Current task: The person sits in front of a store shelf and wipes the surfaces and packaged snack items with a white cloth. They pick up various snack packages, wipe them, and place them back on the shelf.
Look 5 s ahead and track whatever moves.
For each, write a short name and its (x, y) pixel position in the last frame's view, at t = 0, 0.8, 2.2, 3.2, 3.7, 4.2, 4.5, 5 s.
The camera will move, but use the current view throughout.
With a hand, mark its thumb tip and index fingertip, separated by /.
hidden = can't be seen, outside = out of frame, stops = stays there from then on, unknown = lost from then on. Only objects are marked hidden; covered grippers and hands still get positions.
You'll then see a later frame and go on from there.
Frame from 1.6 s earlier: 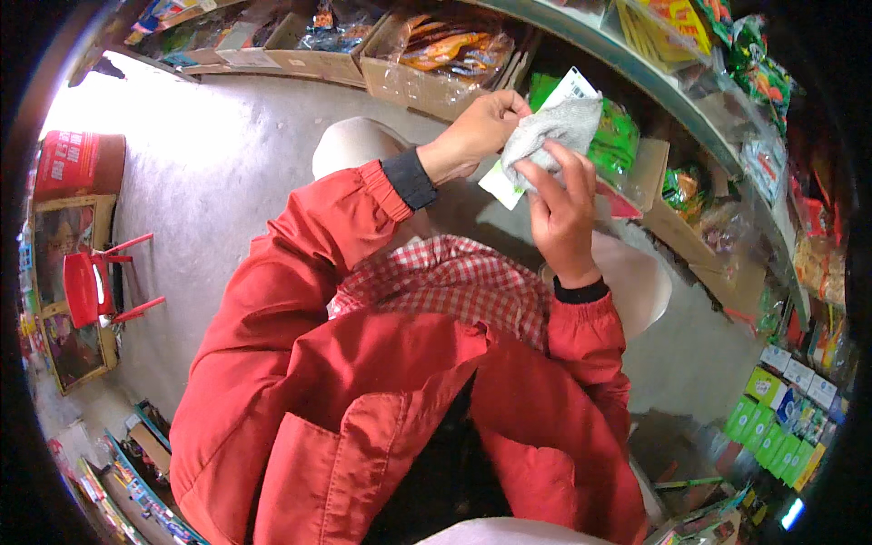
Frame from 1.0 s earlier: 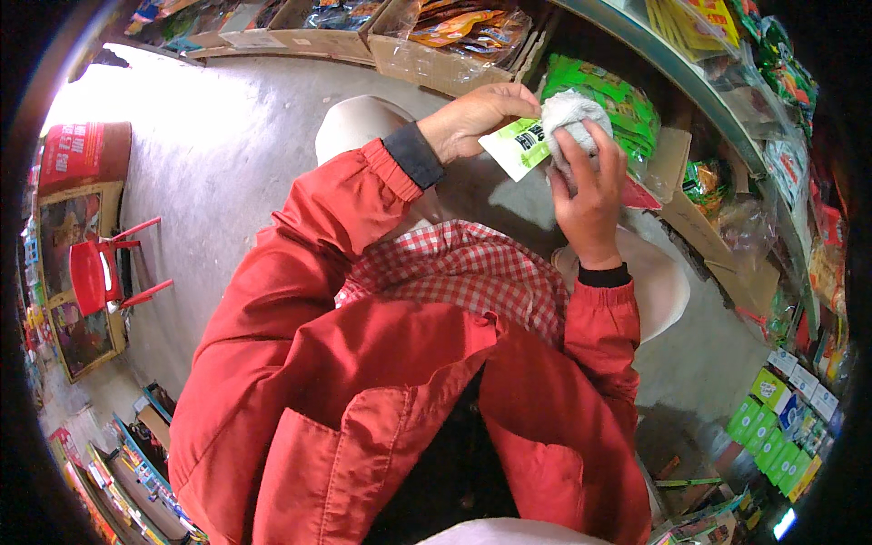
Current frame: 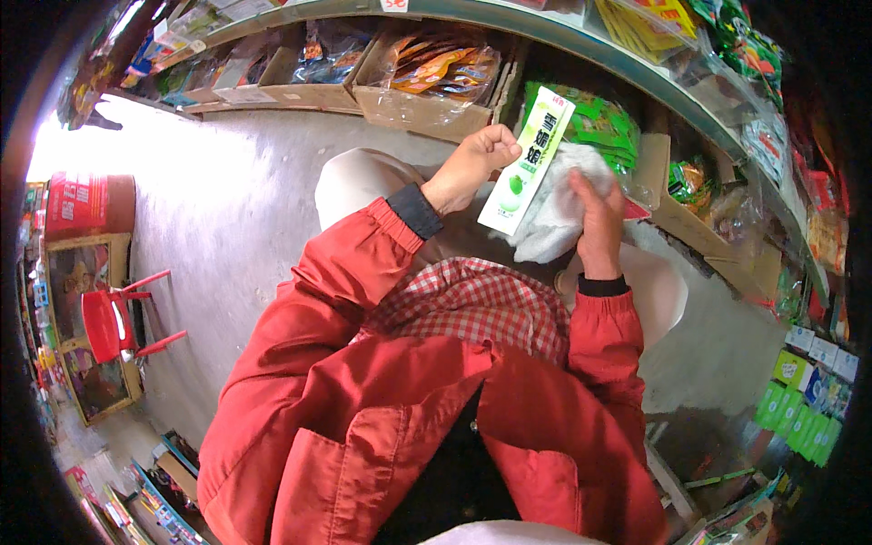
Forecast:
white cloth: (559, 207) (514, 165) (502, 106) (500, 214) stops
long green and white snack packet: (527, 159) (517, 116) (473, 114) outside outside outside outside hidden
left hand: (518, 151)/(516, 155) (502, 122)/(515, 108) (465, 114)/(475, 94) outside outside outside outside outside
right hand: (578, 169)/(583, 156) (514, 209)/(492, 181) (500, 153)/(487, 126) (515, 218)/(502, 198) (513, 225)/(501, 207) stops

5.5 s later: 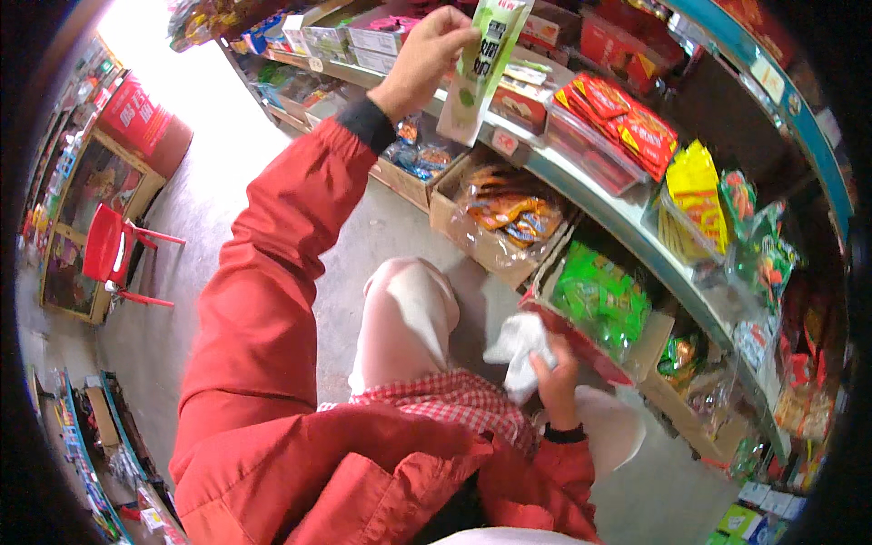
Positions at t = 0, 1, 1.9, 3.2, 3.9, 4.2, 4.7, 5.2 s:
white cloth: (520, 350) (564, 291) (525, 325) (508, 348) stops
long green and white snack packet: (484, 64) (533, 324) (524, 275) (490, 187) (486, 58) (505, 72) hidden hidden
left hand: (478, 36)/(473, 40) (540, 284)/(561, 274) (522, 276)/(535, 253) (481, 173)/(486, 148) (460, 52)/(468, 54) (465, 66)/(457, 65) (508, 64)/(510, 39) (509, 71)/(515, 57)
right hand: (534, 353)/(542, 334) (550, 315)/(555, 290) (518, 360)/(512, 336) (522, 355)/(536, 326) (527, 360)/(536, 333) stops

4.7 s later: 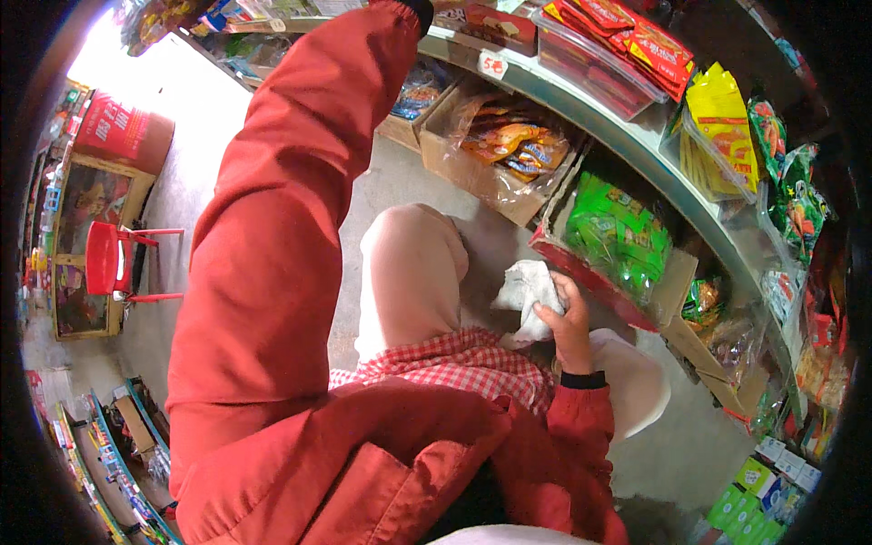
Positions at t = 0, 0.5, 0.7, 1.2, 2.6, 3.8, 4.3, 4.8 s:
white cloth: (530, 296) (527, 298) (528, 299) (524, 299) (546, 301) (547, 316) (597, 321) (563, 259)
orange snack pouch: hidden (503, 140) (503, 140) (511, 136) (549, 234) (569, 227) (562, 208) (579, 220)
left hand: outside outside (474, 35)/(472, 19) (482, 164)/(489, 149) (496, 161)/(505, 164) (550, 203)/(567, 206) (537, 178)/(557, 184) (547, 193)/(577, 209)
right hand: (537, 306)/(547, 275) (536, 307)/(544, 276) (537, 307)/(545, 276) (532, 307)/(540, 277) (589, 284)/(576, 253) (578, 289)/(581, 267) (628, 320)/(634, 298) (535, 279)/(541, 247)

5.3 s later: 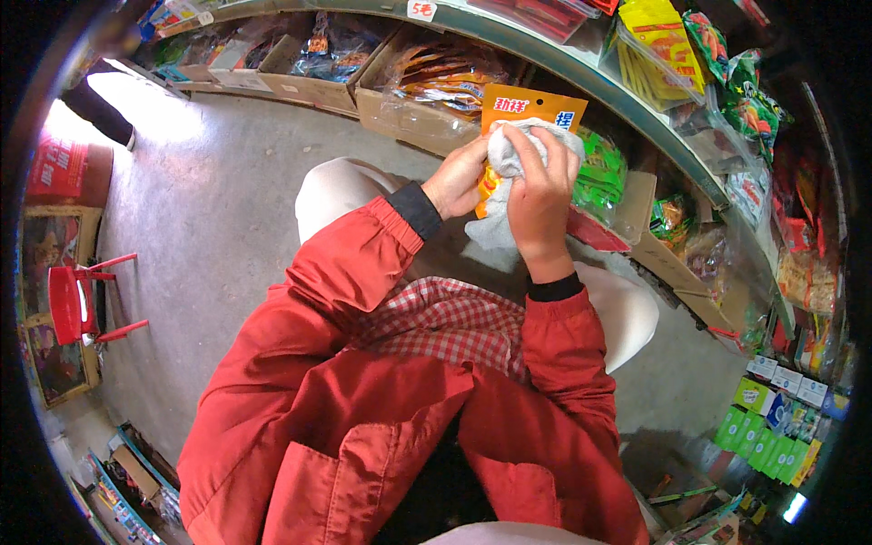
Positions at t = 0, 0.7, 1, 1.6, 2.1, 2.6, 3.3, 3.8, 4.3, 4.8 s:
white cloth: (525, 161) (520, 189) (523, 165) (518, 189) (515, 203) (546, 239) (554, 226) (550, 224) (549, 227) (534, 230)
orange snack pouch: (529, 139) (516, 142) (528, 153) (512, 140) (506, 131) (495, 124) (490, 126) (479, 116) (378, 54) (374, 89)
left hand: (492, 126)/(518, 133) (481, 111)/(513, 118) (493, 127)/(522, 137) (475, 107)/(510, 116) (469, 99)/(505, 103) (465, 93)/(498, 96) (501, 142)/(504, 105) (495, 121)/(500, 97) (407, 55)/(402, 36) (383, 75)/(391, 73)
right hand: (527, 163)/(513, 131) (510, 213)/(504, 175) (524, 184)/(512, 149) (511, 213)/(503, 178) (512, 224)/(499, 193) (557, 226)/(565, 200) (564, 217)/(575, 191) (558, 217)/(570, 192) (560, 223)/(570, 197) (549, 225)/(559, 196)

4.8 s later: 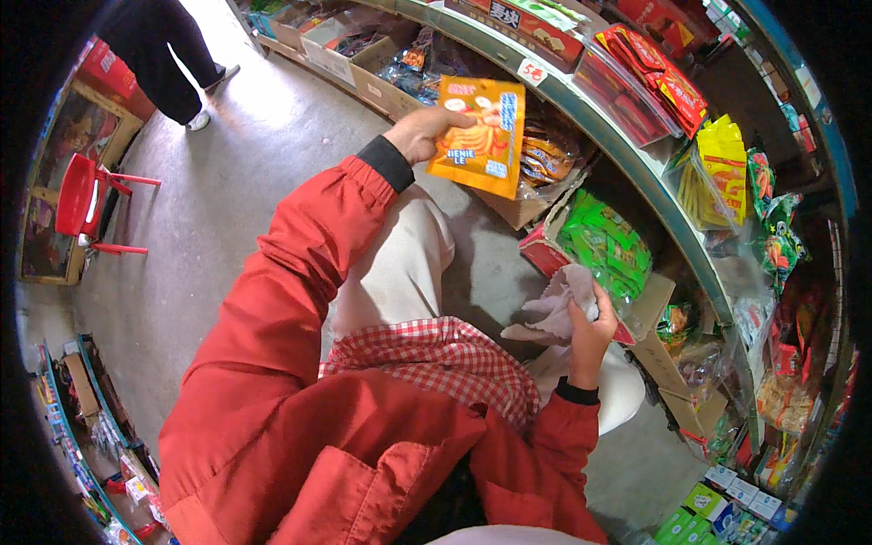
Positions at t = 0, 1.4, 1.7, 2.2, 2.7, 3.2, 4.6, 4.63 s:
white cloth: (559, 304) (547, 304) (543, 304) (538, 303) (533, 303) (536, 307) (600, 313) (597, 315)
orange snack pouch: (478, 135) (533, 144) (538, 148) (538, 148) (538, 148) (538, 148) hidden hidden
orange snack pouch: hidden hidden hidden hidden hidden (515, 118) (605, 257) (605, 259)
left hand: (475, 117)/(481, 117) (497, 124)/(503, 120) (488, 150)/(484, 148) (516, 163)/(516, 156) (509, 139)/(511, 117) (509, 112)/(508, 103) (569, 303)/(580, 300) (568, 306)/(580, 304)
right hand: (573, 303)/(589, 280) (557, 305)/(571, 285) (554, 304)/(568, 283) (548, 304)/(561, 282) (542, 306)/(554, 285) (545, 310)/(559, 287) (632, 301)/(624, 270) (626, 298)/(621, 270)

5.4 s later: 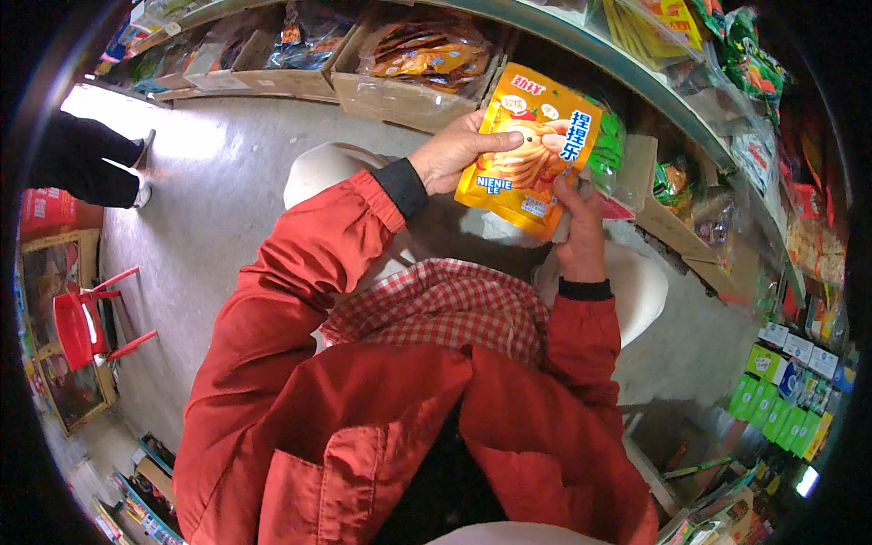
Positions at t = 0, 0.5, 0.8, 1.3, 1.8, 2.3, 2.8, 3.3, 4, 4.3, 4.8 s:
white cloth: (564, 221) (612, 188) (530, 142) (551, 120) (509, 160) (524, 120) (523, 145) (517, 170) (538, 206) (536, 207) (526, 207)
orange snack pouch: (530, 150) (522, 125) (527, 111) (520, 131) (513, 103) (509, 122) (497, 94) (477, 80) (472, 78) (427, 51) (352, 62)
left hand: (522, 136)/(532, 121) (513, 109)/(526, 94) (497, 104)/(530, 114) (494, 100)/(528, 108) (477, 80)/(517, 87) (490, 96)/(525, 106) (466, 69)/(496, 68) (480, 87)/(485, 55) (468, 79)/(465, 55) (422, 54)/(416, 34) (340, 51)/(341, 45)
right hand: (562, 180)/(566, 156) (609, 213)/(633, 166) (519, 180)/(502, 133) (563, 144)/(555, 99) (510, 194)/(493, 158) (548, 138)/(530, 96) (531, 175)/(507, 140) (531, 196)/(510, 165) (560, 200)/(560, 168) (560, 200)/(560, 170) (548, 199)/(546, 169)

